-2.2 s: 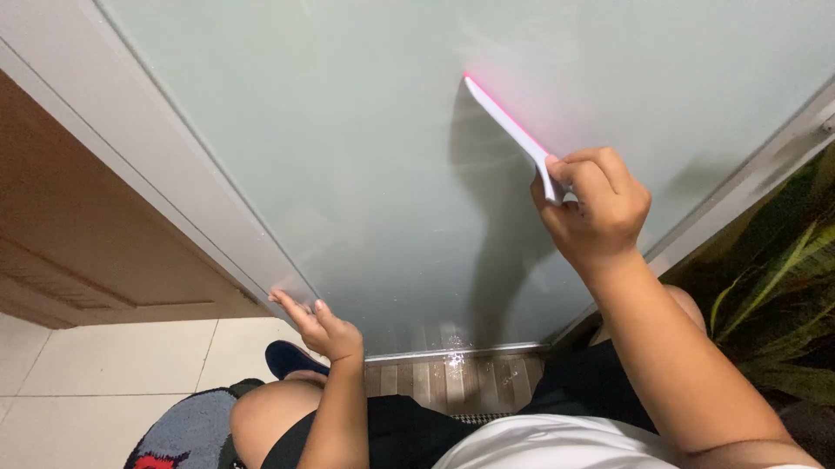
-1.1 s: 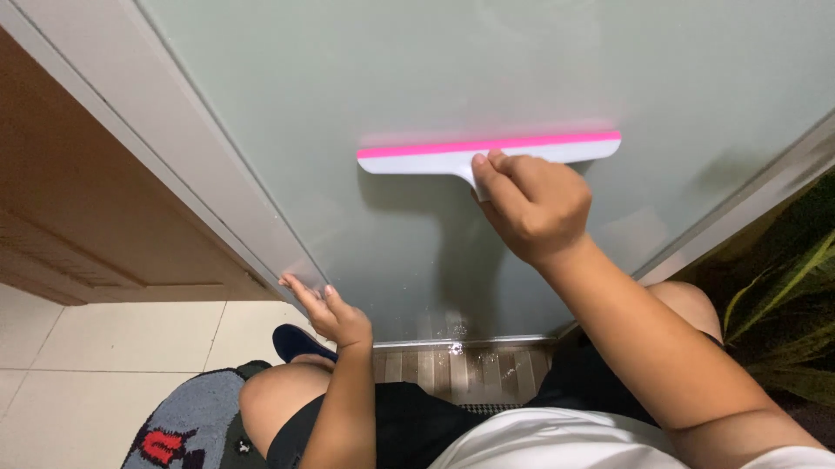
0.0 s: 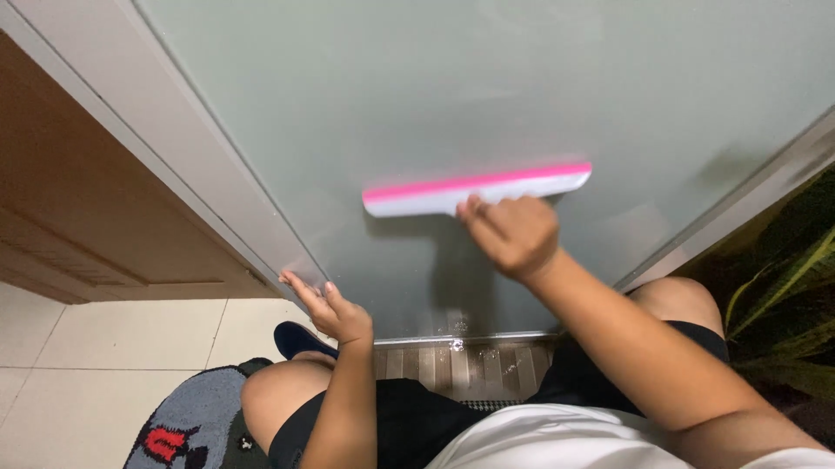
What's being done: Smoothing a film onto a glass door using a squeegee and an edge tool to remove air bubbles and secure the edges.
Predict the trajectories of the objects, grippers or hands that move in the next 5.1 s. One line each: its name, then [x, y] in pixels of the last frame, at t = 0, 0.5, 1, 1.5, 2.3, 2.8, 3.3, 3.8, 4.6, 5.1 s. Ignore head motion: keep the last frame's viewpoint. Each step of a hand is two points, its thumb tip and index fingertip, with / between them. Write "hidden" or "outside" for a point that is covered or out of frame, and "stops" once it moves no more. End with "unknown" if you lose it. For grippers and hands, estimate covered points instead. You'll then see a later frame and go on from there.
white squeegee with pink blade: [476, 193] [464, 174] [448, 237] [418, 161] [544, 251] [708, 231] [712, 222] [572, 229] [556, 236] [637, 255]
right hand: [471, 199]/[472, 214] [454, 188]/[460, 200] [438, 248]/[439, 255] [405, 164]/[405, 184] [551, 263]/[562, 262] [686, 244]/[705, 249] [690, 238]/[702, 253] [551, 255]/[567, 263] [538, 268]/[547, 275] [615, 282]/[629, 292]

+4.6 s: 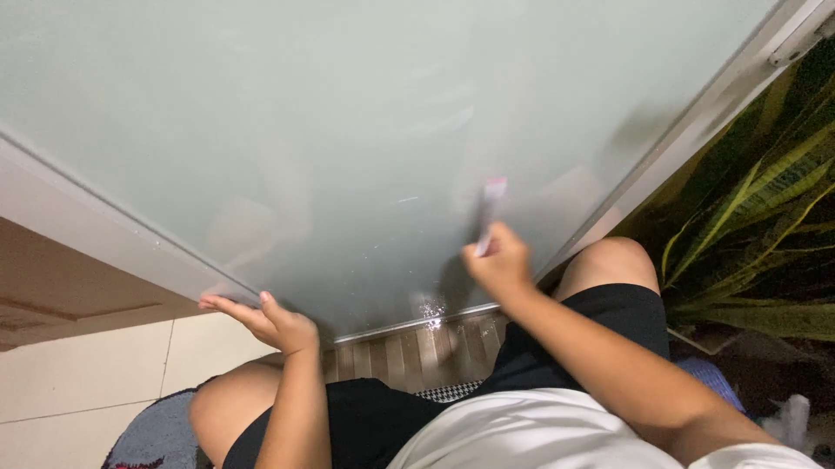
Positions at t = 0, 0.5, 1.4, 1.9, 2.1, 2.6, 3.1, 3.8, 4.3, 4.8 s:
white squeegee with pink blade: [489, 215] [568, 223] [462, 244] [588, 230] [589, 226] [482, 249] [581, 239] [509, 248] [570, 240] [570, 237]
right hand: [476, 249]/[484, 255] [552, 253]/[564, 261] [460, 272]/[472, 277] [560, 257]/[569, 262] [567, 252]/[574, 257] [472, 276]/[483, 283] [555, 259]/[562, 264] [492, 274]/[492, 273] [547, 259]/[553, 265] [541, 255]/[545, 261]

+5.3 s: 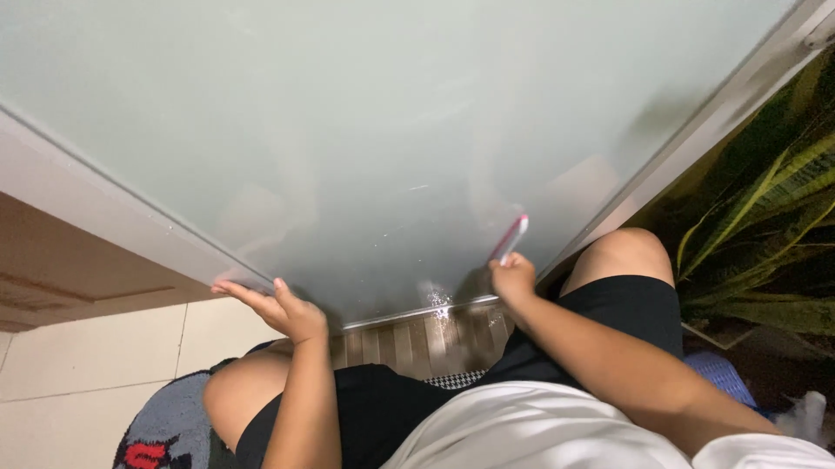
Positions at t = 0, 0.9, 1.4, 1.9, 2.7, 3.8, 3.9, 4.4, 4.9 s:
white squeegee with pink blade: [510, 240] [573, 230] [497, 249] [604, 214] [510, 216] [481, 239] [467, 255] [482, 255] [475, 271]
right hand: [493, 267]/[501, 273] [544, 246]/[562, 245] [487, 273]/[487, 272] [581, 235]/[587, 241] [505, 247]/[517, 253] [496, 280]/[503, 254] [494, 279]/[492, 275] [509, 263]/[504, 255] [489, 265]/[498, 262]

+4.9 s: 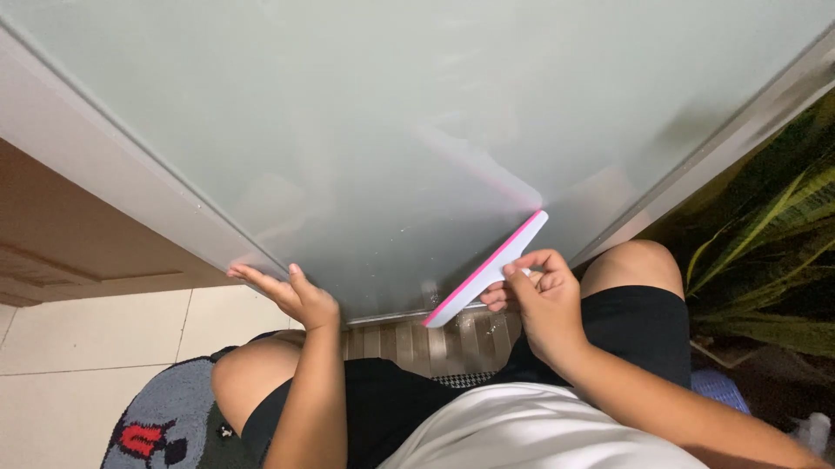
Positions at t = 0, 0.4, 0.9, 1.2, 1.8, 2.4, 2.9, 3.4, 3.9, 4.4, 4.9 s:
white squeegee with pink blade: [492, 271] [475, 274] [449, 223] [450, 198] [450, 246] [453, 214] [450, 245] [434, 193] [458, 224] [466, 223] [520, 169]
right hand: [507, 266]/[515, 264] [490, 280]/[490, 277] [451, 235]/[448, 244] [445, 209]/[450, 227] [446, 252]/[449, 265] [449, 221]/[449, 234] [450, 245]/[455, 260] [420, 205]/[425, 222] [447, 238]/[452, 253] [464, 228]/[461, 243] [538, 175]/[523, 200]

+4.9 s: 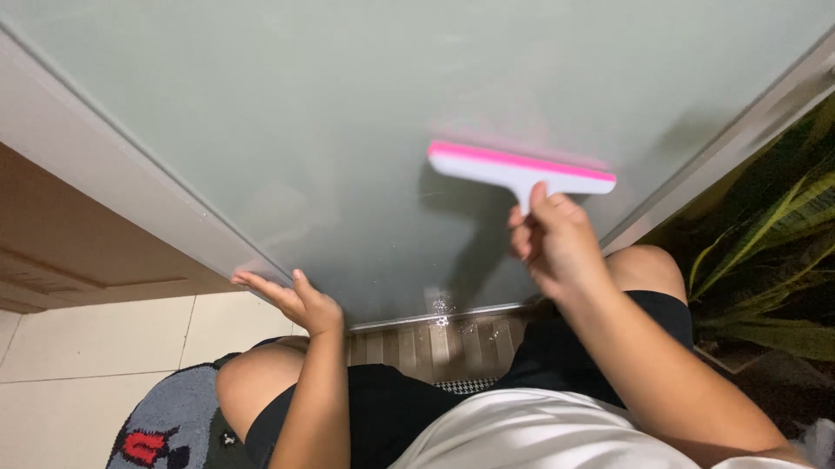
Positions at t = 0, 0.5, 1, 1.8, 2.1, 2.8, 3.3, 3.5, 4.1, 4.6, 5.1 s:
white squeegee with pink blade: [522, 175] [470, 242] [427, 154] [430, 188] [432, 234] [497, 263] [567, 256] [537, 256] [542, 217] [631, 177] [715, 143]
left hand: [293, 272]/[242, 273] [295, 273]/[242, 272] [293, 273]/[240, 273] [296, 272]/[241, 272] [295, 273]/[240, 273] [469, 329]/[466, 304] [510, 324]/[493, 336] [514, 352]/[503, 364] [380, 278]/[386, 281] [319, 278]/[299, 274] [322, 276]/[269, 262]
right hand: [540, 181]/[525, 205] [478, 243]/[473, 261] [431, 158]/[427, 186] [435, 193]/[429, 216] [431, 242]/[427, 260] [488, 275]/[491, 291] [556, 267]/[558, 284] [531, 267]/[537, 287] [545, 218]/[534, 236] [638, 204]/[619, 218] [684, 173]/[678, 179]

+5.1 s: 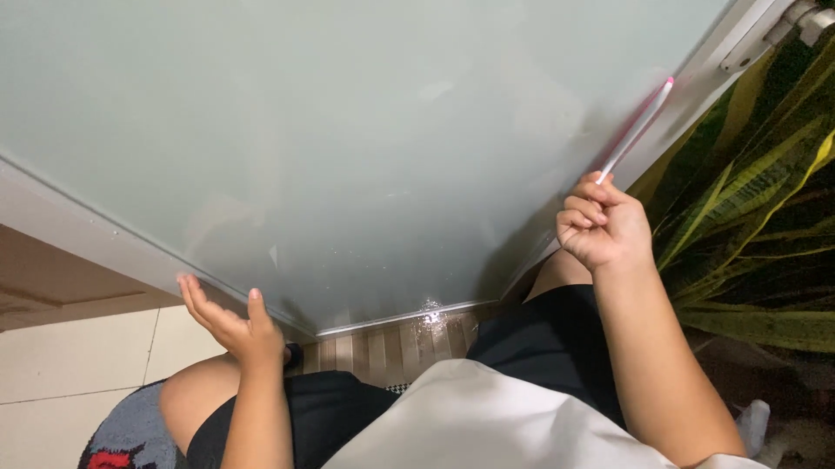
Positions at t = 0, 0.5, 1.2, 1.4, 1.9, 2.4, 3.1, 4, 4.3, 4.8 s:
white squeegee with pink blade: [628, 141] [511, 200] [460, 228] [453, 236] [481, 218] [450, 273] [425, 278] [220, 294] [223, 288] [241, 279]
left hand: [252, 288]/[192, 278] [264, 287]/[191, 276] [261, 287]/[189, 275] [261, 287]/[190, 276] [263, 287]/[191, 276] [407, 315]/[414, 305] [407, 315]/[403, 303] [242, 310]/[232, 317] [245, 305]/[239, 310] [262, 292]/[254, 290]
right hand: [603, 170]/[596, 177] [523, 202]/[500, 212] [466, 230]/[452, 245] [461, 238]/[446, 253] [479, 227]/[471, 241] [453, 277]/[449, 298] [410, 318]/[434, 324] [482, 247]/[475, 258] [475, 254]/[469, 265] [472, 254]/[468, 265]

